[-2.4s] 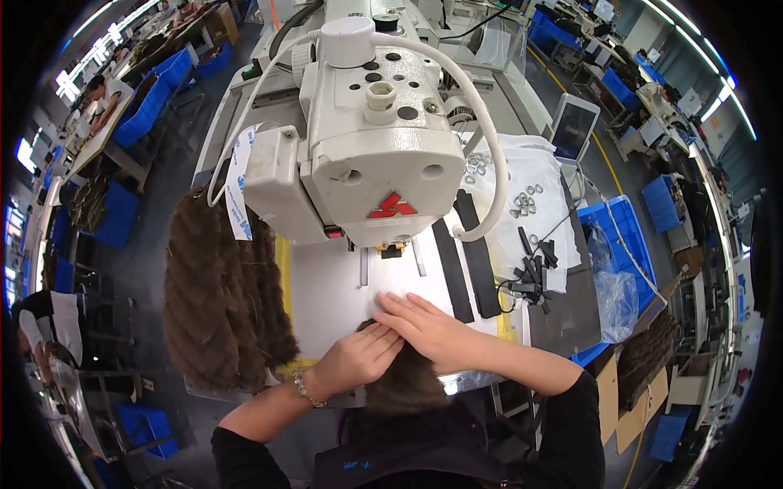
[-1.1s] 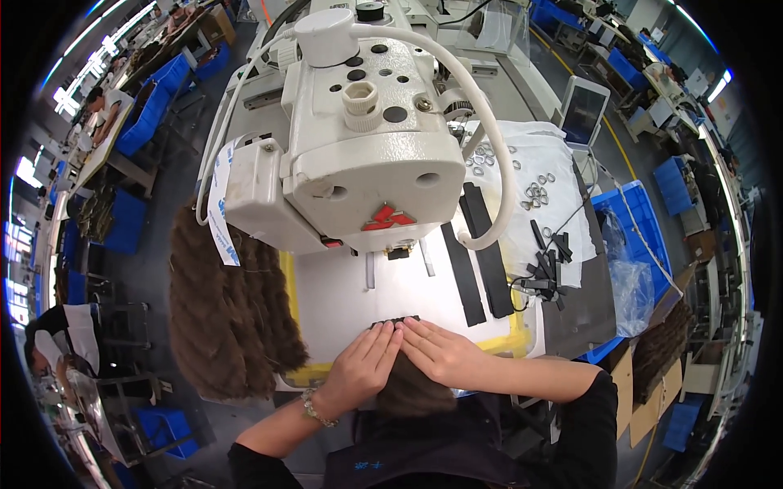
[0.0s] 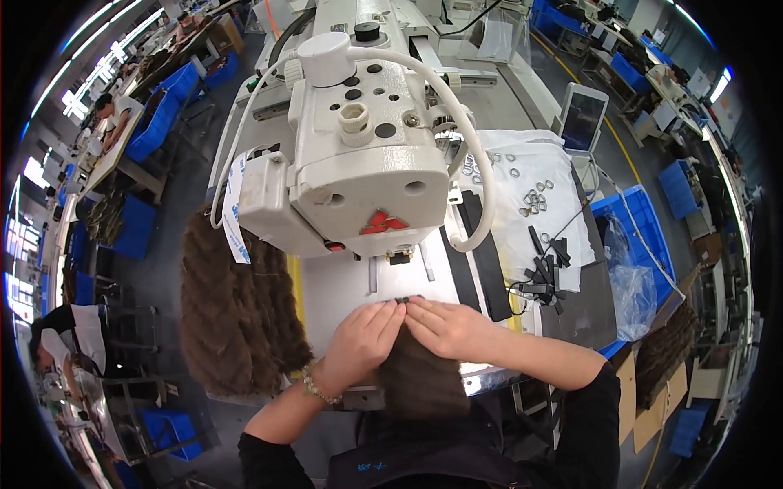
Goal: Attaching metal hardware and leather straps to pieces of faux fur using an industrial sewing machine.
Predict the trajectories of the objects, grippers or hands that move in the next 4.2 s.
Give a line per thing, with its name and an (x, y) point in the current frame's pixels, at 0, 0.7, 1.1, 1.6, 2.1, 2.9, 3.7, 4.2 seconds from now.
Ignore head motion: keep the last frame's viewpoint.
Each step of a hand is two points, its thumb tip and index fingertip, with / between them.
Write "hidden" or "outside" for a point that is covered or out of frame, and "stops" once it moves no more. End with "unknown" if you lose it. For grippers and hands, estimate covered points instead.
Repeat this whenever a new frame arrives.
brown faux fur strip: (420, 370) (417, 344) stops
left hand: (390, 330)/(401, 307) (389, 286)/(397, 271) (385, 284)/(391, 274) (383, 285)/(388, 272) (379, 286)/(385, 276) (373, 286)/(384, 274) (380, 287)/(383, 279) (380, 288)/(386, 278)
right hand: (425, 332)/(412, 314) (419, 292)/(412, 276) (417, 286)/(411, 277) (418, 285)/(411, 277) (417, 285)/(411, 278) (423, 283)/(412, 272) (430, 287)/(420, 270) (429, 287)/(421, 273)

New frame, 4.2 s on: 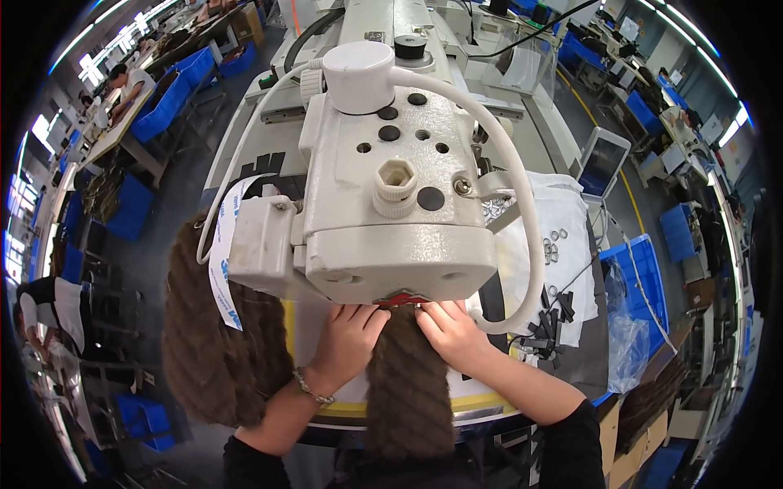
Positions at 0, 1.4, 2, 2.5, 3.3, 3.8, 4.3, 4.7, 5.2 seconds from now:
left hand: (378, 325)/(384, 315) (378, 321)/(382, 310) (375, 323)/(381, 310) (373, 324)/(383, 310) (411, 329)/(427, 312) (407, 328)/(418, 316) (402, 329)/(415, 317) (402, 336)/(414, 322) (347, 335)/(357, 335)
right hand: (428, 328)/(422, 313) (430, 326)/(425, 311) (431, 323)/(424, 309) (428, 326)/(423, 312) (427, 357)/(420, 331) (416, 373)/(404, 346) (414, 374)/(403, 348) (418, 381)/(408, 355) (403, 387)/(387, 370)

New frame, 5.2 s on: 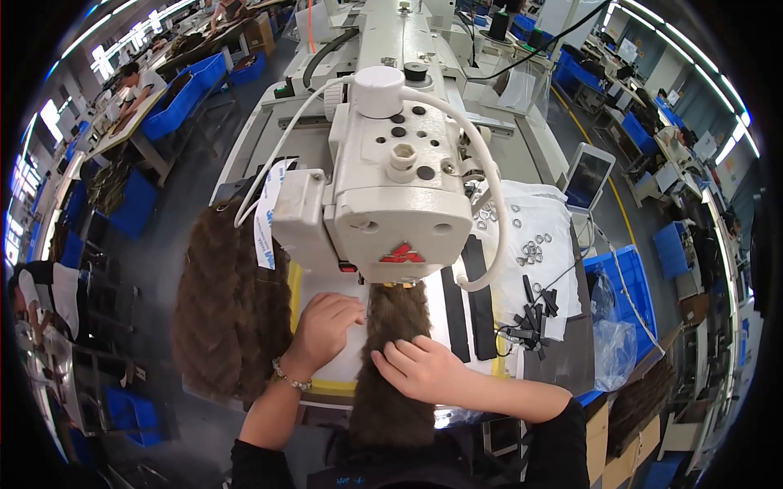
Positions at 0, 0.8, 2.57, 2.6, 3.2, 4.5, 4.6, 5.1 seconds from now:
short black leather strap: (529, 290) (529, 290) (526, 286) (527, 286) (404, 362) (400, 369) (400, 370) (393, 376)
short black leather strap: hidden hidden (524, 286) (525, 286) (402, 362) (401, 369) (401, 370) (394, 377)
left hand: (347, 320)/(356, 320) (345, 321)/(353, 324) (351, 330)/(362, 332) (352, 330)/(363, 332) (402, 371)/(406, 354) (401, 383)/(398, 367) (402, 384)/(399, 367) (399, 390)/(389, 377)
right hand: (397, 372)/(382, 353) (404, 342)/(398, 321) (528, 293)/(532, 287) (528, 293)/(532, 286) (410, 363)/(403, 361) (404, 375)/(388, 377) (406, 376)/(388, 376) (401, 385)/(383, 381)

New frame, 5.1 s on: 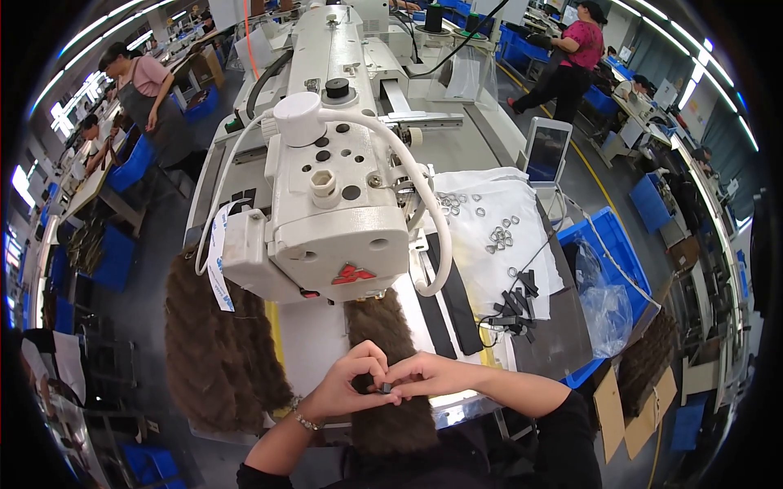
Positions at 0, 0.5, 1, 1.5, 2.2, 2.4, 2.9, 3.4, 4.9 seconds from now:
short black leather strap: (383, 388) (380, 370) (368, 361) hidden hidden hidden hidden (378, 357) (380, 352)
short black leather strap: (387, 388) (393, 365) (482, 266) (485, 274) (485, 274) (485, 274) (485, 274) hidden hidden
silver metal D-ring: (511, 271) (511, 271) (511, 271) (511, 271) (515, 271) (516, 271) (496, 277) (469, 286) (371, 362)
left hand: (392, 399)/(379, 389) (384, 378)/(377, 370) (370, 364)/(367, 349) (373, 371)/(368, 350) (374, 369)/(368, 351) (374, 368)/(367, 360) (377, 369)/(370, 362) (380, 364)/(369, 361) (381, 378)/(380, 371)
right hand: (393, 395)/(375, 394) (395, 375)/(386, 376) (483, 278)/(479, 260) (532, 274)/(536, 271) (515, 279)/(517, 269) (513, 278)/(515, 270) (512, 275)/(509, 267) (478, 286)/(477, 279) (387, 366)/(380, 356)

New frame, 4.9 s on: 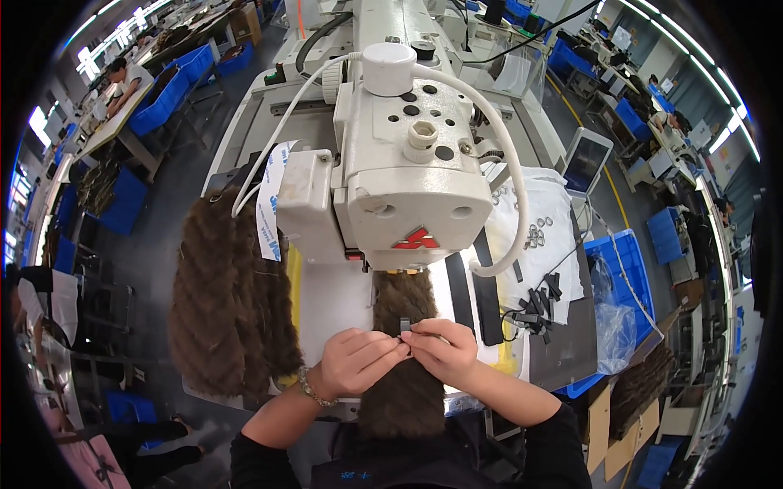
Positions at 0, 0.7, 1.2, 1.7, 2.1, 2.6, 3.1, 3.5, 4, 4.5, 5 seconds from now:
short black leather strap: (405, 328) (418, 276) hidden hidden hidden hidden hidden hidden hidden hidden hidden
silver metal D-ring: (407, 336) (417, 277) hidden hidden hidden hidden hidden (407, 278) stops
left hand: (401, 355)/(404, 348) (400, 334)/(402, 321) (409, 314)/(398, 268) (411, 311)/(406, 266) (406, 314)/(399, 275) (403, 308)/(395, 271) (401, 304)/(398, 269) stops
right hand: (408, 344)/(406, 332) (420, 282)/(418, 276) (415, 294)/(412, 286) (420, 286)/(420, 276) (417, 281)/(416, 269) (413, 285)/(413, 278) (407, 289)/(410, 279) (413, 287)/(413, 277) (416, 285)/(415, 278) (411, 280)/(418, 279) (410, 279)/(414, 275)

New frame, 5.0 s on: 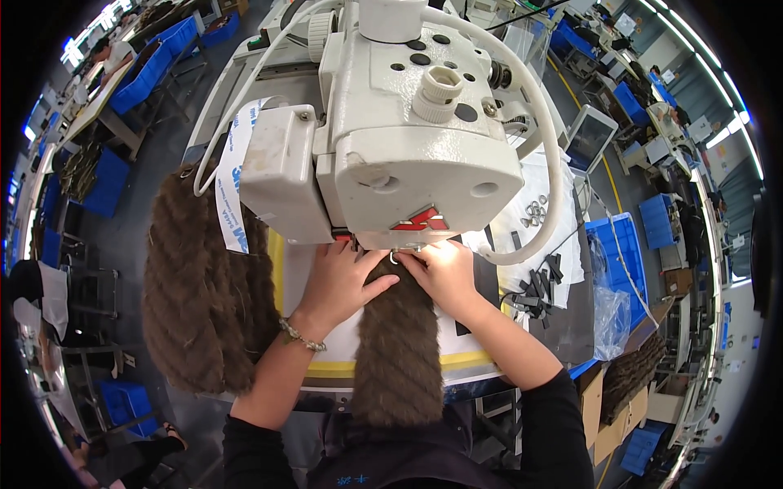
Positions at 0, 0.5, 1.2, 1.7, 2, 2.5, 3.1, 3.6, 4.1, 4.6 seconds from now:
left hand: (391, 281)/(386, 250) (396, 285)/(389, 248) (395, 290)/(388, 248) (392, 286)/(388, 250) (388, 287)/(385, 252) (387, 288)/(383, 252) (385, 287)/(383, 252) (386, 286)/(382, 252) (383, 288)/(377, 248) (381, 277)/(377, 234)
right hand: (402, 257)/(406, 252) (400, 256)/(403, 247) (412, 293)/(401, 255) (410, 296)/(400, 254) (408, 297)/(398, 252) (406, 296)/(397, 252) (408, 298)/(398, 254) (408, 296)/(398, 252) (411, 295)/(402, 252) (408, 285)/(401, 247)

